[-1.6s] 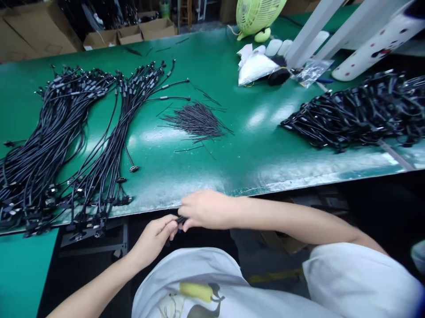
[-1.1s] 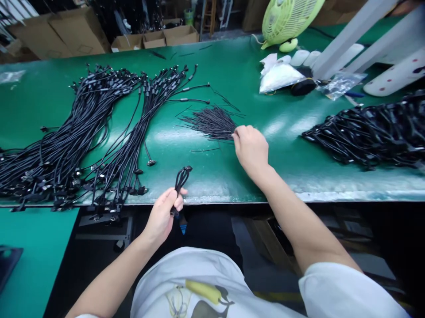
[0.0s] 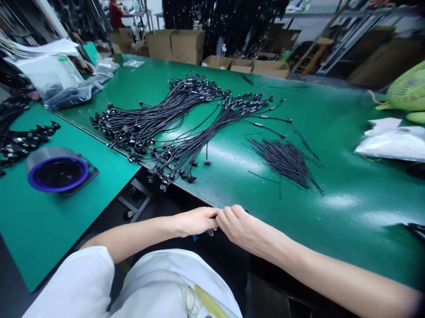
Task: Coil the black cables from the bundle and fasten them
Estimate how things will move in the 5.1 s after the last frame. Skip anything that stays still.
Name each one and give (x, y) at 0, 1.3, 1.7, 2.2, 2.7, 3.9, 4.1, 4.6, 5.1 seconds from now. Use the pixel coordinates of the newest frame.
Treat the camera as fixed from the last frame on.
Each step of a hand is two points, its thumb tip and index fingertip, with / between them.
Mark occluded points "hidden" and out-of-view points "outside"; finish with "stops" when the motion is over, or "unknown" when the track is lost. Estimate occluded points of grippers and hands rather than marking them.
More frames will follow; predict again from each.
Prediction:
black cable: (214, 224) (227, 206) (257, 196) hidden hidden (202, 126) (215, 169) (209, 170) (219, 188)
left hand: (221, 225)/(224, 225) (230, 213)/(237, 205) (239, 232)/(249, 211) (220, 218)/(229, 213) (164, 142)/(165, 139) (170, 142)/(174, 146) (207, 177)/(217, 174) (180, 165)/(190, 168) (219, 205)/(223, 207)
right hand: (229, 219)/(226, 229) (235, 203)/(229, 209) (272, 208)/(262, 205) outside (304, 182)/(292, 184) (310, 143)/(306, 159) (250, 203)/(256, 213) (278, 186)/(272, 182) (228, 221)/(230, 226)

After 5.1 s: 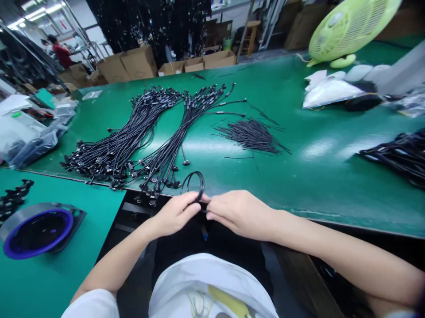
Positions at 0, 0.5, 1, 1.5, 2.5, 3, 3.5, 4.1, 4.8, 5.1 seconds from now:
black cable: (195, 187) (193, 191) (196, 201) (205, 207) (217, 219) (224, 210) (206, 186) (206, 185) (206, 190) (199, 201)
left hand: (198, 203)/(204, 203) (190, 195)/(200, 210) (208, 212)/(207, 224) (210, 218)/(208, 228) (219, 217)/(214, 227) (223, 205)/(218, 220) (208, 186)/(211, 195) (205, 187)/(211, 184) (198, 195)/(206, 189) (203, 204)/(210, 204)
right hand: (209, 214)/(216, 218) (204, 177)/(205, 191) (205, 189)/(194, 194) (209, 204)/(205, 200) (225, 215)/(227, 219) (231, 188)/(232, 191) (266, 122)/(270, 123) (211, 192)/(207, 195) (208, 203)/(200, 203) (210, 208)/(198, 205)

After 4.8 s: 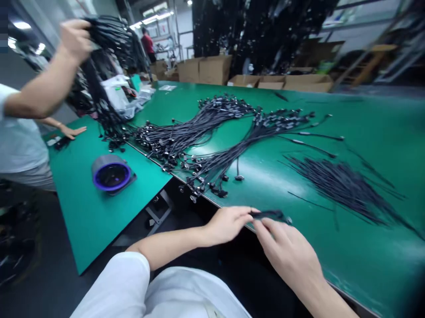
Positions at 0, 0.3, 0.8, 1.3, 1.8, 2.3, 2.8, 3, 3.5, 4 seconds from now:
black cable: (264, 216) (249, 222) (248, 222) (281, 207) (275, 213) (287, 220) (282, 240) (289, 233) (296, 221) (312, 219)
black twist tie: hidden hidden hidden (277, 211) (273, 213) (277, 226) (281, 240) hidden hidden hidden
left hand: (252, 216)/(262, 214) (250, 227)/(258, 231) (256, 229)/(263, 228) (268, 218)/(273, 237) (270, 228)/(270, 215) (270, 230)/(288, 211) (285, 214)/(288, 205) (296, 216)/(297, 209) (315, 227)/(314, 211) (311, 227)/(318, 199)
right hand: (265, 230)/(252, 225) (266, 236)/(247, 225) (269, 220)/(264, 227) (276, 211)/(274, 222) (282, 215)/(276, 224) (278, 230)/(266, 232) (290, 235)/(268, 234) (275, 228)/(276, 217) (287, 225)/(289, 211) (308, 226)/(295, 230)

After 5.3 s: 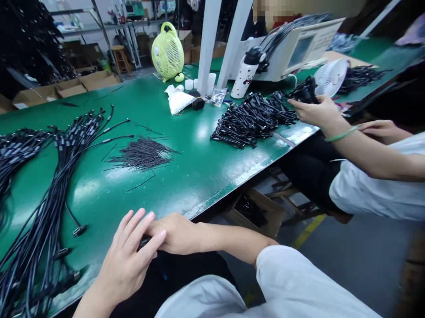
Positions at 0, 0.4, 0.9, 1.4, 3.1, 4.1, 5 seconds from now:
black cable: (146, 241) (172, 234) hidden hidden hidden hidden hidden
black cable: hidden hidden hidden hidden outside (28, 273) (86, 285)
left hand: (146, 245)/(161, 232) (171, 252)/(166, 216) (75, 269)/(75, 245) (14, 223)/(23, 222) outside outside (87, 308)/(104, 305)
right hand: (144, 245)/(142, 237) (170, 229)/(175, 218) unknown

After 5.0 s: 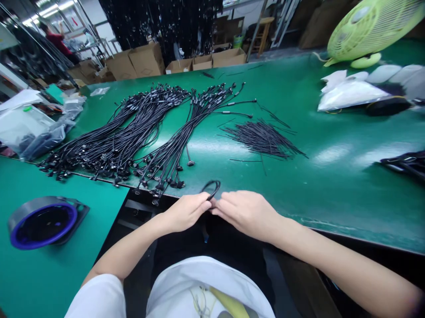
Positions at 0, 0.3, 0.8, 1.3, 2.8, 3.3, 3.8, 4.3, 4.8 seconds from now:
black cable: (211, 192) (203, 192) (206, 194) (207, 202) (215, 217) (229, 237) (232, 233) (234, 215) (228, 207)
left hand: (214, 203)/(216, 210) (194, 181)/(202, 192) (195, 186)/(198, 195) (202, 194)/(203, 211) (220, 254)/(222, 236) (218, 268)/(245, 259) (235, 241)/(239, 246) (242, 232)/(235, 242) (234, 214)/(232, 217)
right hand: (216, 211)/(222, 213) (216, 179)/(213, 185) (219, 179)/(217, 189) (208, 196)/(200, 188) (206, 204)/(202, 211) (231, 224)/(225, 237) (229, 213)/(224, 224) (224, 212)/(230, 223) (226, 192)/(224, 186)

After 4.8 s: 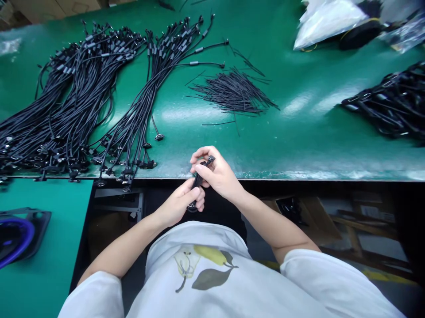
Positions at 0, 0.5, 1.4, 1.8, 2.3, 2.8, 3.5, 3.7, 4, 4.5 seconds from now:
black cable: (199, 181) (206, 186) (173, 163) (191, 176) (198, 188) (204, 195) (203, 182) (202, 185) (200, 189) (213, 200)
left hand: (204, 188)/(205, 189) (213, 200)/(209, 197) (176, 156)/(181, 168) (193, 180)/(190, 188) (199, 186)/(202, 198) (196, 199)/(193, 206) (196, 187)/(200, 189) (197, 188)/(199, 196) (201, 188)/(200, 198) (209, 200)/(206, 211)
right hand: (194, 167)/(194, 159) (196, 155)/(196, 153) (187, 186)/(177, 187) (192, 189)/(196, 170) (204, 187)/(205, 186) (206, 199)/(207, 191) (213, 174)/(208, 178) (215, 177)/(209, 181) (205, 193)/(205, 186) (214, 191)/(214, 185)

